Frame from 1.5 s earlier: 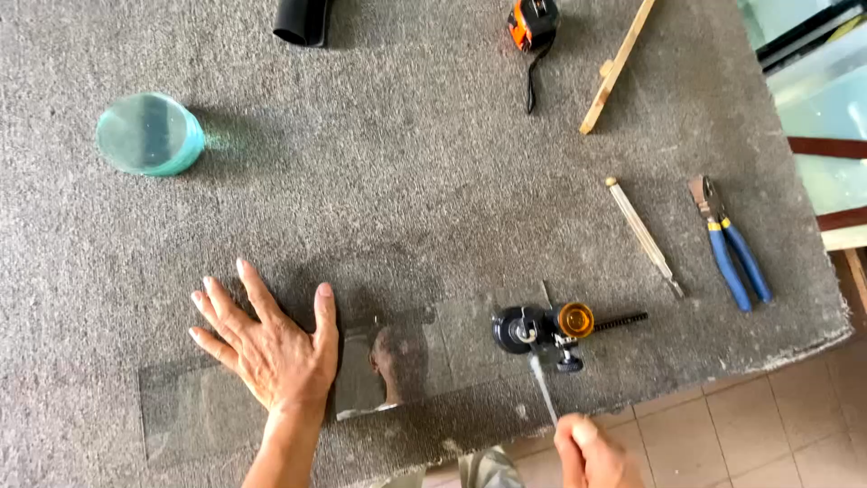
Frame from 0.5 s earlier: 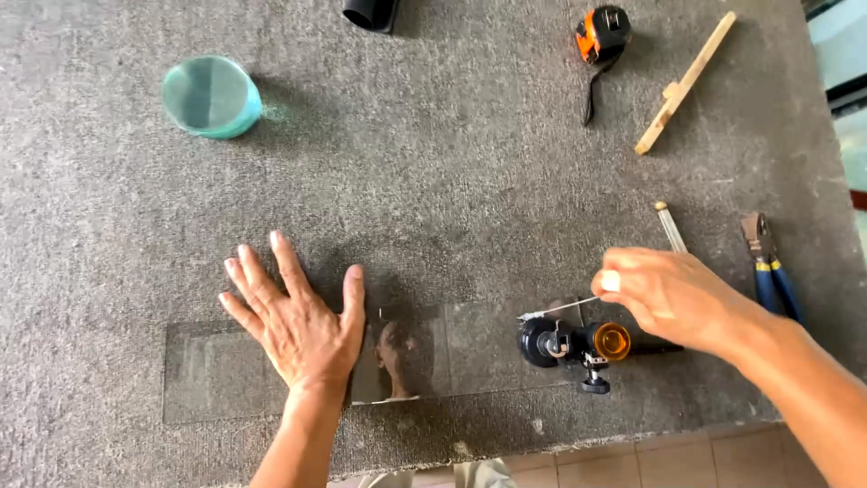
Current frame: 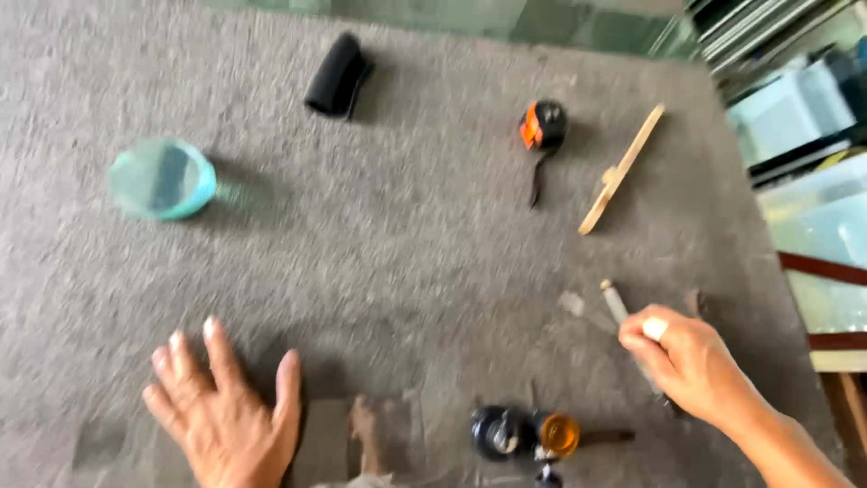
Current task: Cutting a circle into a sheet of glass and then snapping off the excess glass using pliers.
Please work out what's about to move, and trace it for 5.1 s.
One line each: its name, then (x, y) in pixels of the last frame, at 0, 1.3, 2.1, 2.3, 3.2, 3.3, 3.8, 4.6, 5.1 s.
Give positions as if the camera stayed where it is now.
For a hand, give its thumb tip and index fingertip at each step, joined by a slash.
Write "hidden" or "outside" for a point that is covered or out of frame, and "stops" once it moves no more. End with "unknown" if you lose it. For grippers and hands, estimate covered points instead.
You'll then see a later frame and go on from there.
black circle glass cutter with amber knob: (531, 435) hidden hidden (545, 451) (507, 445) (500, 447) (440, 450) (459, 426) (507, 381)
thin white oil swab: (596, 316) (598, 219) stops
right hand: (627, 336)/(633, 336) (623, 465)/(633, 454) unknown

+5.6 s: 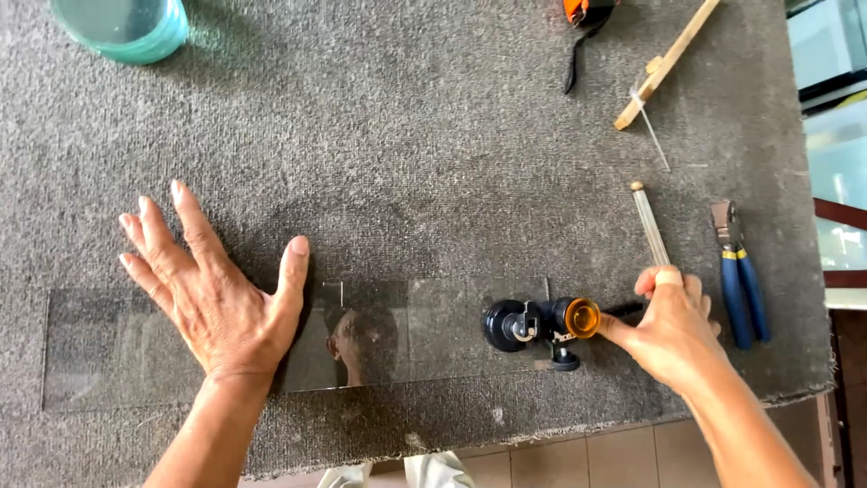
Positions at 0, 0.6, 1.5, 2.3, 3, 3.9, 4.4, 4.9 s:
black circle glass cutter with amber knob: (553, 323) (551, 335) hidden (411, 163) (429, 194) stops
pen-style glass cutter with brass end: (654, 237) (654, 237) (654, 237) (612, 313) (522, 370) (538, 430) (512, 421) (491, 426)
left hand: (306, 241)/(173, 186) (343, 266)/(256, 191) (472, 327)/(478, 289) (412, 184)/(380, 167) (320, 230)/(259, 163) (318, 226)/(257, 163) stops
right hand: (591, 325)/(647, 290) (616, 336)/(660, 296) (501, 339)/(509, 322) (632, 345)/(638, 343) (531, 411)/(546, 399) (508, 399)/(502, 385) (483, 384)/(493, 382) (469, 382)/(485, 397)

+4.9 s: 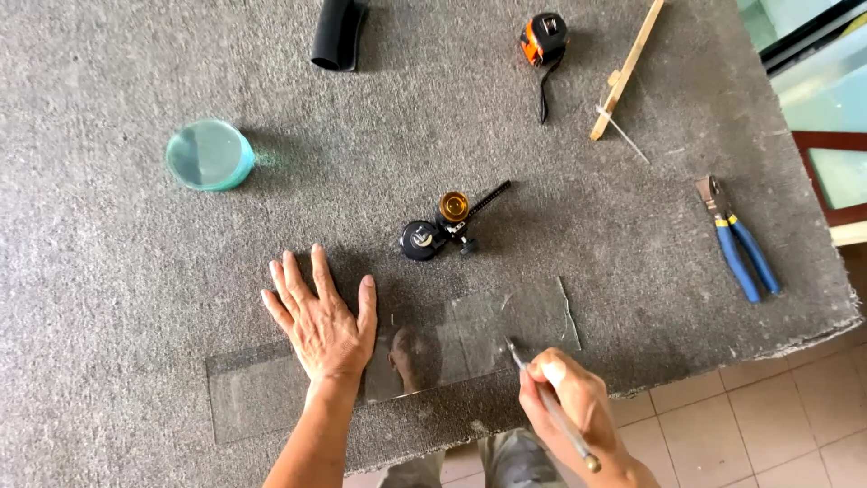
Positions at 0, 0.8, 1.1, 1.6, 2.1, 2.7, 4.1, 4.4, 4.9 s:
pen-style glass cutter with brass end: (553, 405) (558, 338) (556, 334) (553, 344) (599, 379) (648, 357) (611, 324) (641, 308) (586, 350)
clear rectangular glass strip: (396, 357) (396, 357) (396, 357) (396, 357) (396, 357) (396, 357) (420, 347) (430, 346) (437, 342)
left hand: (369, 281)/(313, 248) (369, 281)/(310, 250) (370, 284)/(311, 252) (373, 284)/(318, 251) (667, 377)/(629, 334) (661, 287)/(659, 274) (452, 370)/(457, 378) (458, 351)/(471, 348) (460, 346)/(483, 347)
right hand: (524, 373)/(540, 382) (524, 314)/(534, 321) (520, 314)/(532, 318) (526, 329)/(534, 332) (574, 395)/(588, 393) (634, 381)/(634, 385) (593, 326)/(592, 331) (621, 318)/(615, 321) (559, 342)/(565, 372)

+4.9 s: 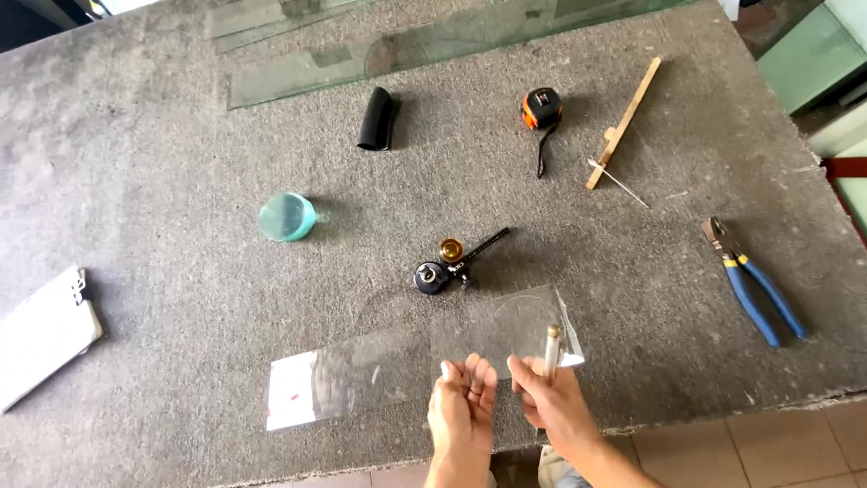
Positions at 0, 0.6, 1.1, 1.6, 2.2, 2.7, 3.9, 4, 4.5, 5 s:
pen-style glass cutter with brass end: (549, 373) (588, 378) (627, 360) (635, 268) stops
blue-handled pliers: (749, 278) (749, 278) (749, 278) (732, 268) outside outside outside outside outside outside
clear rectangular glass strip: (423, 359) (385, 372) (398, 357) stops
small glass piece scored into a disc: hidden (572, 343) (561, 367) (559, 375) (589, 394) (604, 404) (609, 405) (601, 404) (606, 408) (606, 410)
left hand: (442, 365)/(463, 367) (443, 365)/(462, 369) (536, 359)/(538, 360) (533, 377)/(531, 377) (564, 387)/(546, 348) (595, 407)/(565, 353) (599, 402)/(586, 394) (594, 397)/(584, 392) (600, 414)/(605, 344) (601, 412)/(593, 337)
right hand: (517, 362)/(524, 390) (557, 368)/(572, 397) (607, 371)/(609, 377) (710, 299)/(757, 270) outside outside outside outside outside outside

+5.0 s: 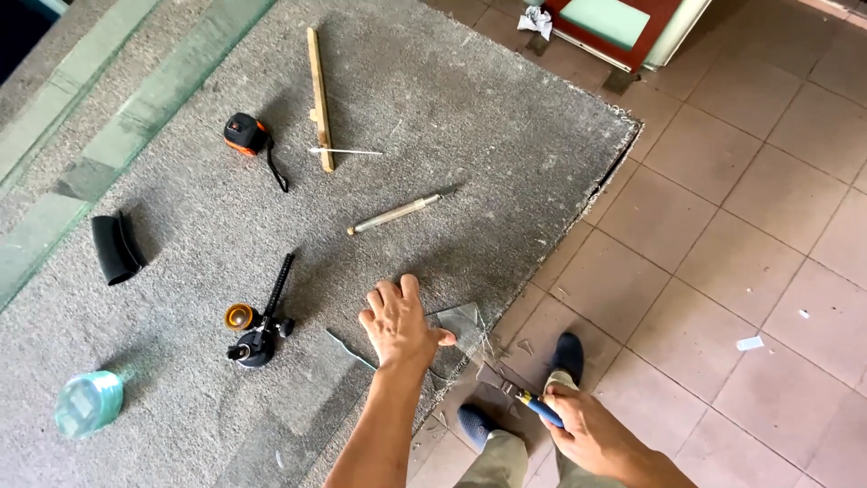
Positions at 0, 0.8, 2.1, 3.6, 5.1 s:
blue-handled pliers: (530, 400) (547, 396) (521, 393) (522, 367) hidden
small glass piece scored into a disc: (457, 336) (456, 326) (449, 323) (437, 337) (67, 427)
left hand: (454, 341)/(410, 287) (458, 336)/(419, 307) (448, 332)/(387, 304) (434, 335)/(397, 285) (73, 442)/(64, 450)
right hand: (549, 419)/(549, 413) (580, 426)/(560, 408) (534, 411)/(532, 402) (553, 388)/(550, 384) unknown

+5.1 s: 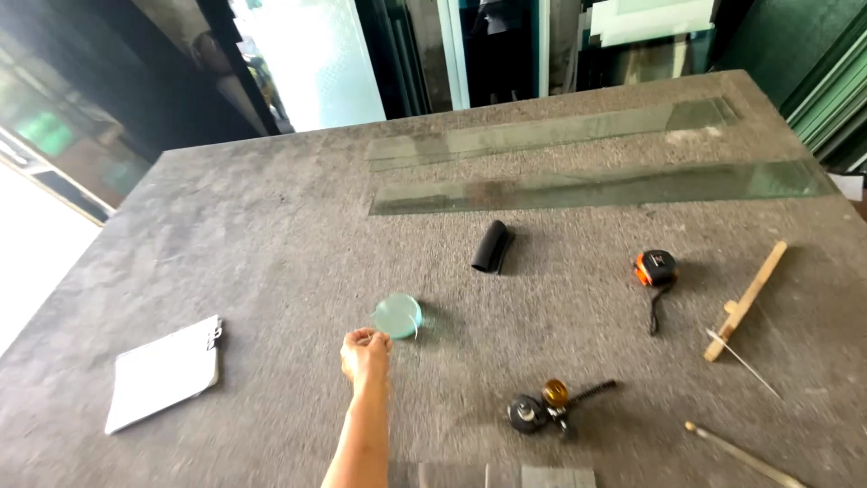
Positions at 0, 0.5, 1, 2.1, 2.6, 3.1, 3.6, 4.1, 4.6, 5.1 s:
black circle glass cutter with amber knob: (551, 409) (551, 409) (551, 409) (551, 394) (602, 458) outside outside outside outside outside
clear rectangular glass strip: (488, 476) (488, 476) (488, 476) outside (483, 473) stops
small glass piece scored into a disc: (394, 325) (402, 311) (405, 294) stops
left hand: (382, 334)/(374, 332) (422, 330)/(377, 285) (424, 323)/(386, 280) (433, 467)/(381, 439) (584, 469)/(541, 393) outside/(582, 453) outside/(569, 456) unknown

